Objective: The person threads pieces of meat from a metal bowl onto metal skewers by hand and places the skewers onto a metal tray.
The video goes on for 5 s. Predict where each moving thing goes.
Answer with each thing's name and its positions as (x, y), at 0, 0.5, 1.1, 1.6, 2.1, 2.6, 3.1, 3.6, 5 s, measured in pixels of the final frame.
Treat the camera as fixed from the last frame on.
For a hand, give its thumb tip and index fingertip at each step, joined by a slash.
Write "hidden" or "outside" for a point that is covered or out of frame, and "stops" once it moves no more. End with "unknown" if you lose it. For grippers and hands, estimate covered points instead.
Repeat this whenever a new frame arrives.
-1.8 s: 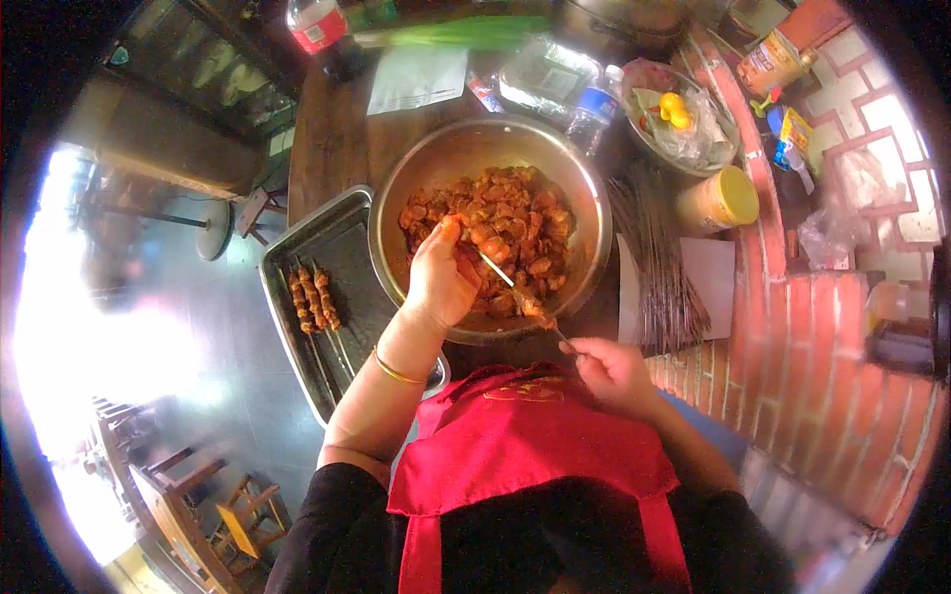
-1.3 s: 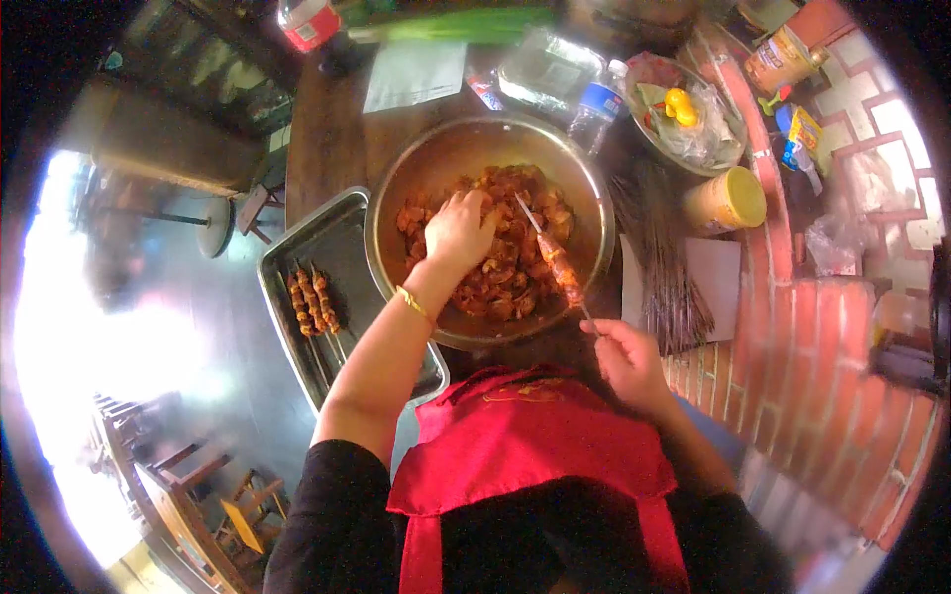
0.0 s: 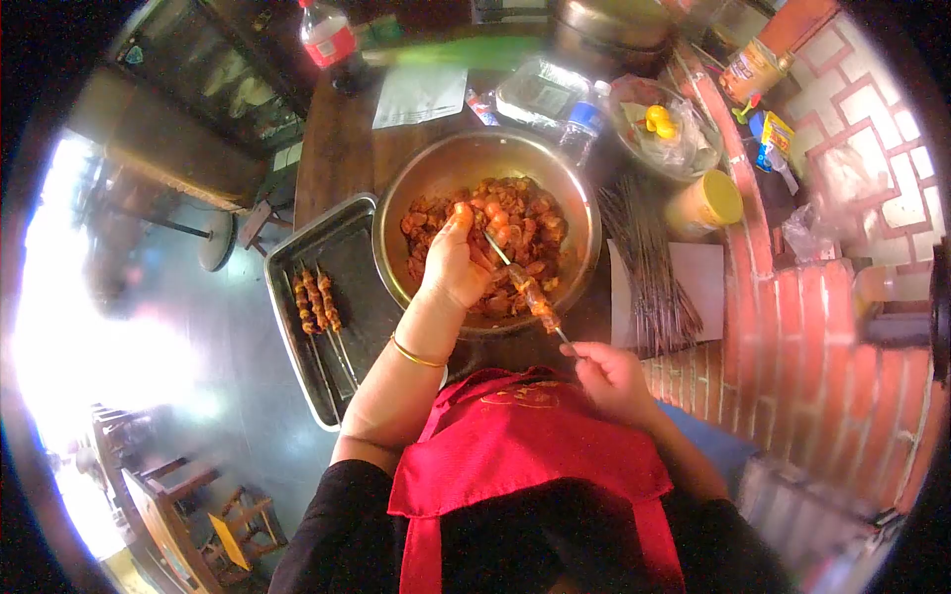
metal meat skewer: (530, 293) (519, 282) (339, 320) (346, 306) stops
metal meat skewer: hidden hidden hidden hidden hidden (629, 225) (634, 220) (583, 235) (511, 287)
marinated meat piece: (477, 224) (489, 245) (315, 278) hidden hidden hidden hidden hidden hidden
left hand: (458, 206)/(480, 205) (481, 227)/(504, 222) (412, 285)/(449, 257) (440, 240)/(443, 226) (440, 244)/(430, 225) (483, 234)/(469, 214) (505, 232)/(498, 227) (470, 233)/(463, 218) (447, 220)/(461, 221)
right hand: (582, 364)/(569, 349) (567, 345)/(552, 335) (340, 326)/(340, 326) (593, 295)/(589, 287) (640, 285)/(647, 282) (640, 273)/(642, 273) (645, 282)/(644, 270) (622, 301)/(618, 291) (571, 348)/(559, 337)

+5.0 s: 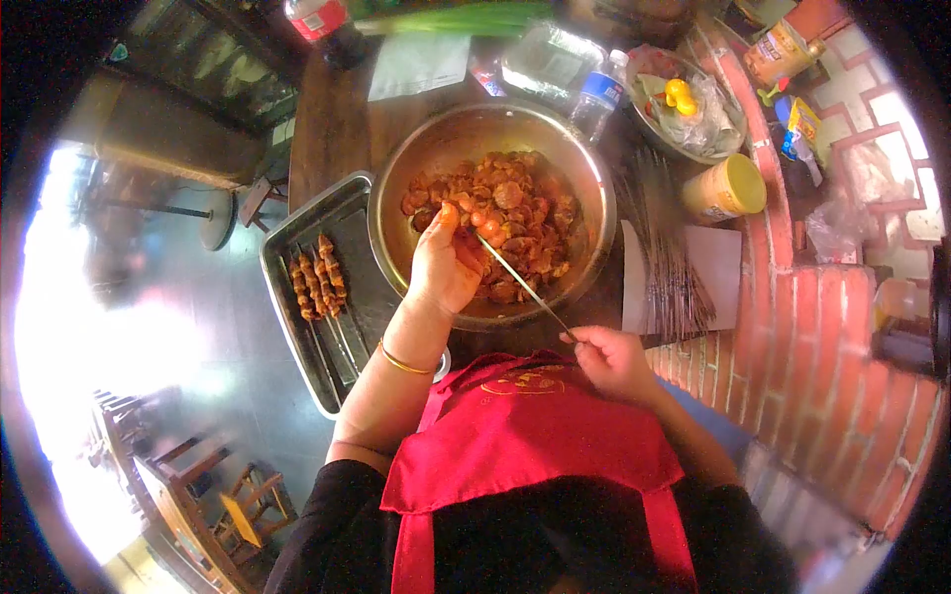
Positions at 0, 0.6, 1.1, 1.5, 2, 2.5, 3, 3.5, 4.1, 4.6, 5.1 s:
metal meat skewer: (517, 278) (599, 237) (600, 231) (593, 237) (583, 244) (585, 245) (582, 241) (567, 241) (520, 268) stops
marinated meat piece: (467, 226) (604, 247) (603, 240) (597, 246) (588, 254) (588, 255) (585, 251) (572, 249) (530, 279) (532, 284) (527, 277)
marinated meat piece: hidden hidden hidden hidden hidden hidden hidden hidden (453, 206) (456, 204) (480, 217)
left hand: (446, 205)/(462, 206) (567, 216)/(570, 207) (555, 220)/(549, 210) (536, 219)/(535, 211) (487, 244)/(482, 237) (464, 175)/(468, 176) (449, 196)/(451, 182) (469, 237)/(481, 225) (446, 197)/(459, 190) (434, 190)/(452, 189) (474, 205)/(490, 197)
right hand: (581, 345)/(568, 333) (628, 316)/(616, 305) (630, 310)/(618, 300) unknown

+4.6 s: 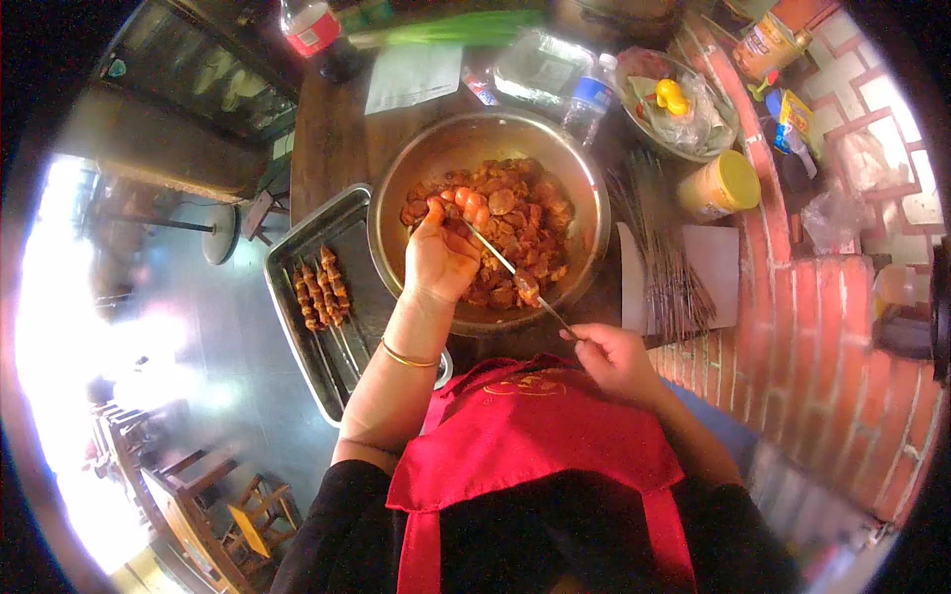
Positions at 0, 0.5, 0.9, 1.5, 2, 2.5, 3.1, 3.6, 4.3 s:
metal meat skewer: (517, 276) (515, 270) (571, 234) (532, 269) (529, 274) (520, 276) (564, 236) (554, 258) (517, 278)
marinated meat piece: (528, 288) (522, 281) (578, 246) (544, 286) (540, 290) (530, 289) (568, 245) (563, 273) (530, 294)
marinated meat piece: (452, 212) (474, 224) (564, 221) (527, 261) (525, 267) (516, 270) (557, 226) (550, 252) (516, 275)
marinated meat piece: hidden hidden hidden (464, 205) (472, 212) (472, 226) (544, 200) (534, 225) (500, 257)
left hand: (430, 199)/(446, 197) (468, 213)/(484, 205) (512, 258)/(512, 239) (465, 205)/(469, 194) (448, 197)/(466, 190) (451, 201)/(465, 199) (493, 264)/(495, 247) (480, 232)/(493, 233) (441, 202)/(456, 202)
right hand: (582, 345)/(568, 333) (574, 333)/(562, 323) (611, 305)/(598, 298) (590, 343)/(577, 332) (587, 346)/(574, 336) (579, 342)/(566, 334) (603, 307)/(589, 297) (603, 333)/(588, 322) (580, 346)/(564, 340)

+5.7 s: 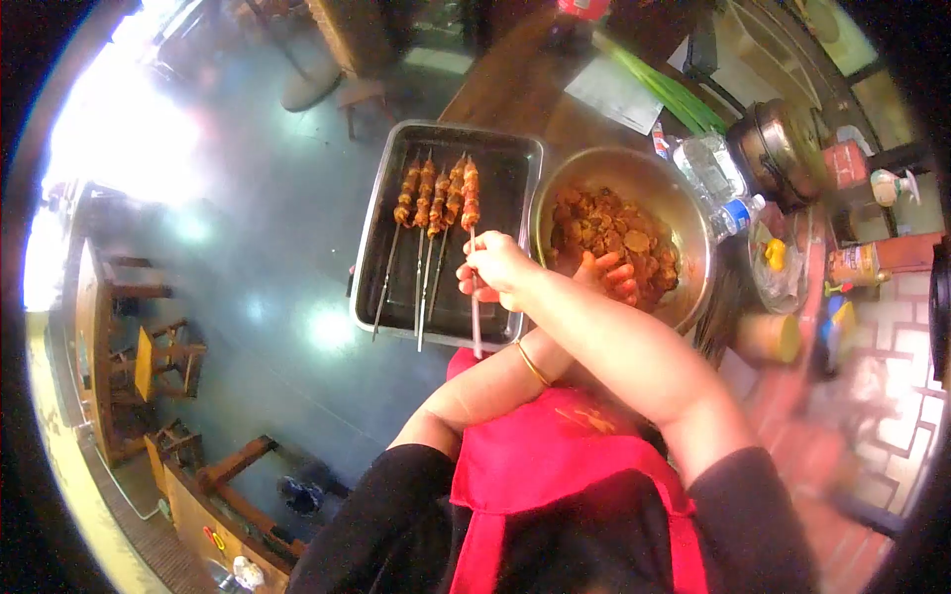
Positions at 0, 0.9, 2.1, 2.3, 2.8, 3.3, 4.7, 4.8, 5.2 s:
metal meat skewer: hidden hidden (680, 313) (658, 311) (649, 318) (670, 314) (651, 312) stops
marinated meat piece: hidden hidden (644, 271) (646, 244) (650, 250) (674, 303) (651, 311) (651, 310) (664, 312)
marinated meat piece: hidden hidden hidden hidden hidden hidden (642, 245) (648, 250) (656, 295)
left hand: (580, 252)/(611, 256) (636, 250)/(641, 250) (647, 267)/(658, 268) (646, 239)/(658, 244) (646, 225)/(659, 233) (680, 283)/(683, 303) (633, 218)/(647, 226) (647, 230)/(657, 235) (654, 266)/(664, 280)
right hand: (465, 261)/(464, 250) (695, 383)/(699, 380) (683, 397)/(675, 384) (670, 402)/(662, 391) (662, 399)/(656, 387) (671, 388)/(663, 377) (663, 394)/(654, 384) stops

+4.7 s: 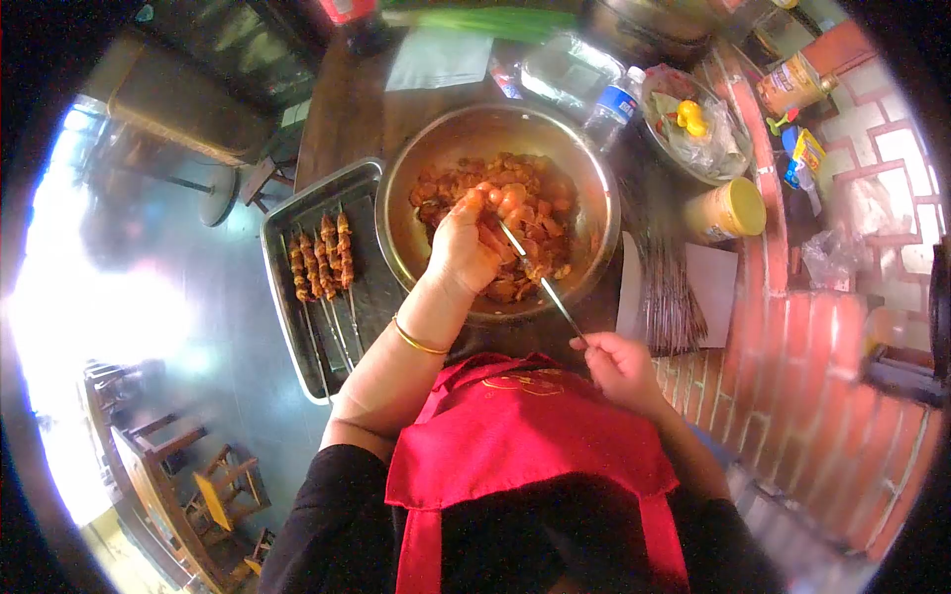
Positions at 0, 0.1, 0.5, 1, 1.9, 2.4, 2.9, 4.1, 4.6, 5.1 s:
metal meat skewer: (538, 273) (540, 271) (552, 274) (572, 246) (522, 267) (523, 275) (536, 247) (600, 259) (614, 260) (557, 251)
marinated meat piece: (536, 272) (538, 271) (555, 265) (577, 257) (534, 283) (529, 282) (547, 262) (607, 274) (621, 277) (572, 276)
marinated meat piece: (492, 211) (497, 214) (534, 253) (566, 235) (523, 267) (519, 267) hidden (601, 252) (618, 255) (564, 258)
marinated meat piece: hidden hidden hidden hidden (463, 212) (474, 215) (529, 233) (593, 225) (612, 228) (551, 231)
left hand: (467, 190)/(485, 188) (485, 194)/(498, 193) (517, 224)/(535, 233) (450, 261)/(447, 248) (442, 196)/(462, 195) (452, 193)/(472, 193) (519, 211)/(545, 217) (489, 258)/(498, 238) (553, 215)/(554, 210) (510, 224)/(509, 209)
right hand: (591, 354)/(578, 346) (592, 354)/(579, 345) (601, 355)/(588, 349) (610, 322)/(597, 315) (582, 349)/(567, 340) (578, 344)/(565, 337) (575, 316)/(561, 313) (625, 326)/(611, 318) (634, 332)/(623, 322) (603, 332)/(590, 322)

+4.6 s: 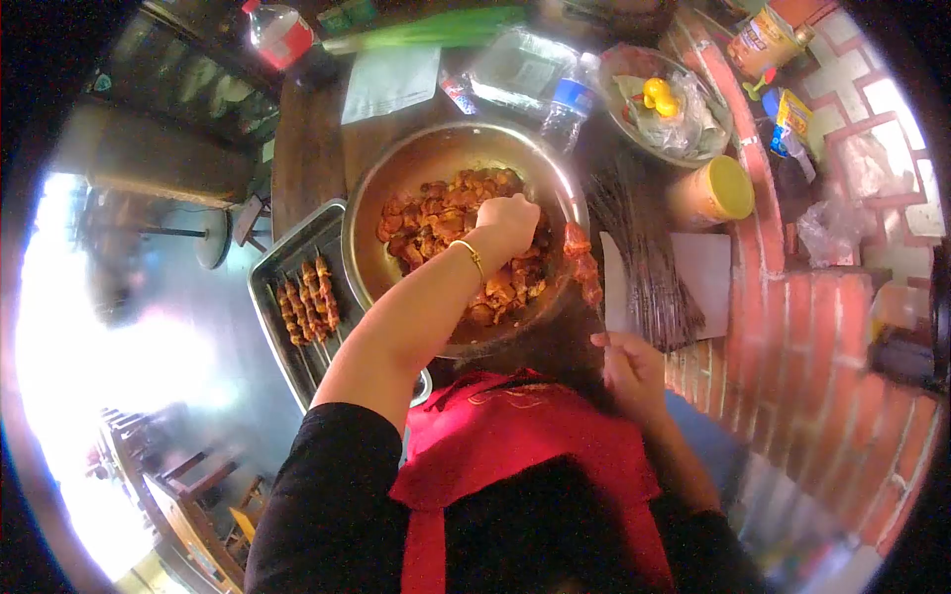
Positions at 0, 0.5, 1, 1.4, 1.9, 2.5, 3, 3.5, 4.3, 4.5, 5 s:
metal meat skewer: (585, 272) (523, 273) (504, 301) (497, 305) (499, 302) (471, 267) (323, 324) (360, 321) stops
marinated meat piece: (591, 293) (537, 301) (515, 329) (513, 335) (511, 328) (487, 298) (283, 327) hidden hidden hidden hidden
marinated meat piece: (585, 270) (526, 284) (502, 309) (498, 316) (497, 311) (370, 314) (273, 316) hidden hidden hidden hidden
marinated meat piece: (576, 242) (509, 258) (484, 286) (478, 295) (479, 293) (357, 300) (263, 307) hidden hidden hidden hidden
marinated meat piece: hidden (456, 253) (432, 255) (424, 252) (432, 263) (424, 242) (252, 297) hidden hidden hidden hidden
left hand: (521, 230)/(522, 223) (468, 256)/(466, 239) (418, 243)/(425, 234) (404, 233)/(420, 229) (409, 232)/(424, 233) (436, 252)/(455, 243) (427, 269)/(464, 247) (412, 283)/(451, 269) (488, 293)/(521, 290) (517, 274)/(518, 271) (562, 261)/(555, 255)
right hand: (610, 350)/(598, 340) (575, 356)/(560, 346) (555, 380)/(543, 369) (556, 384)/(544, 373) (555, 376)/(544, 366) (526, 345)/(511, 342) (317, 368)/(313, 353) (388, 390)/(364, 371) (658, 283)/(663, 279) (662, 282)/(663, 273) (691, 320)/(681, 310)

